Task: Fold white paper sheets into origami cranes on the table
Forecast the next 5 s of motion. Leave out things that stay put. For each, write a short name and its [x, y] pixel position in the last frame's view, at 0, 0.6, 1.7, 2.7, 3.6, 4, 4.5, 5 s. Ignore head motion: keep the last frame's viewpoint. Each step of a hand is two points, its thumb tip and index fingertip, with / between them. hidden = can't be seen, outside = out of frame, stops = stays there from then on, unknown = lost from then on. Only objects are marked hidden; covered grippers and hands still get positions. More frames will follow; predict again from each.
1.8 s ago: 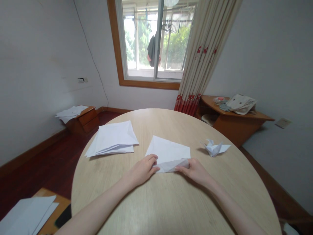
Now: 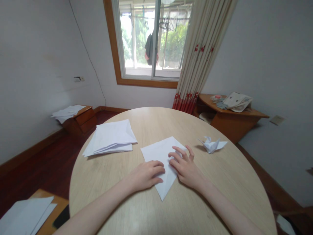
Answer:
white paper sheet being folded: [164, 161] [164, 161] [163, 161] [159, 157] stops
right hand: [177, 166]/[170, 165] [173, 166]/[169, 166] [170, 166]/[167, 166] [173, 163]/[178, 170] [173, 175]/[176, 182] [171, 182]/[175, 190] [170, 193]/[173, 200] [170, 194]/[175, 203]

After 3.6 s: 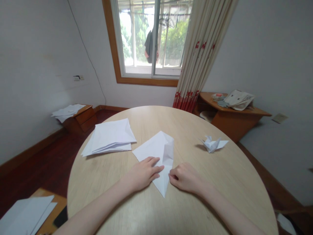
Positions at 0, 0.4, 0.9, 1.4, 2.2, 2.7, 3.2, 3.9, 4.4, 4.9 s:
left hand: [159, 175]/[164, 168] [159, 175]/[164, 169] [158, 175]/[164, 169] [159, 175]/[164, 169] [161, 179]/[162, 168] [163, 180]/[166, 164] [162, 195]/[171, 173] [163, 182]/[170, 183] [158, 161]/[153, 170] [155, 160]/[154, 157]
right hand: [172, 175]/[175, 182] [170, 182]/[174, 190] [170, 193]/[172, 200] [169, 194]/[174, 203] [175, 159]/[164, 150] [179, 159]/[174, 162] [183, 174]/[176, 170] [180, 173]/[178, 177] [178, 169]/[181, 172] [175, 170]/[180, 174]

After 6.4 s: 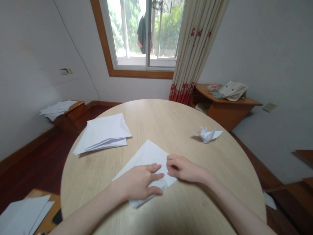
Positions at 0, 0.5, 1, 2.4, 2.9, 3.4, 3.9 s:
left hand: [162, 195]/[165, 176] [164, 197]/[165, 175] [167, 195]/[165, 175] [163, 194]/[160, 168] stops
right hand: [169, 173]/[174, 175] [169, 172]/[174, 174] [169, 172]/[173, 175] [171, 173]/[175, 180] [176, 165]/[181, 172] [178, 161]/[184, 166] [182, 158]/[188, 161]

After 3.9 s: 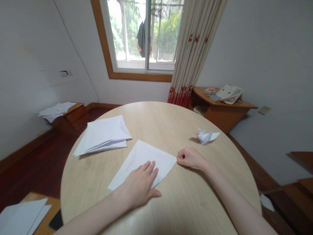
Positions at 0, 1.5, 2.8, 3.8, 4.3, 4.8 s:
white paper sheet being folded: [142, 170] [144, 167] [149, 173] [159, 155] stops
left hand: [161, 195]/[159, 170] [162, 170]/[163, 163] [168, 181]/[161, 157] [152, 162]/[151, 153] [147, 156]/[148, 152] [147, 156]/[148, 155]
right hand: [180, 159]/[186, 163] [167, 156]/[167, 160] [165, 164]/[158, 156] [169, 158]/[163, 158] [170, 161]/[165, 164] [170, 163]/[169, 172]

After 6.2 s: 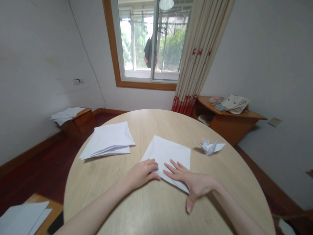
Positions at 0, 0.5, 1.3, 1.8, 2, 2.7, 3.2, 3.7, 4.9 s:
white paper sheet being folded: [167, 161] [167, 156] [164, 156] [163, 157] [163, 158] [164, 162] [162, 164] stops
left hand: [160, 178]/[159, 172] [157, 168]/[158, 168] [158, 169]/[157, 170] [159, 172]/[157, 174] [159, 173]/[158, 176] [159, 180]/[163, 174] [161, 189]/[167, 177] [162, 191]/[167, 176] [164, 193]/[167, 175]
right hand: [190, 218]/[163, 171] [176, 177]/[166, 172] [175, 157]/[177, 149] [169, 163]/[168, 161] [170, 163]/[169, 163] [172, 164]/[169, 164] [173, 165]/[168, 165] [171, 166]/[167, 166] [169, 165]/[166, 165]

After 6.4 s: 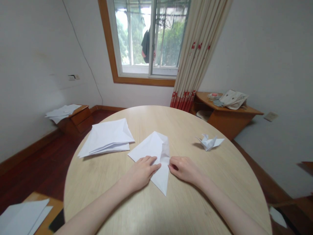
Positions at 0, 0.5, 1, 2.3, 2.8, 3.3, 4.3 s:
left hand: [155, 170]/[162, 165] [155, 170]/[162, 166] [156, 170]/[161, 166] [159, 172]/[160, 168] [166, 180]/[161, 162] [164, 179]/[166, 171] [165, 173]/[163, 173]
right hand: [170, 165]/[172, 170] [171, 173]/[172, 178] [171, 185]/[173, 189] [167, 163]/[171, 170] [171, 159]/[161, 153] [173, 160]/[171, 162] [174, 162]/[175, 167]

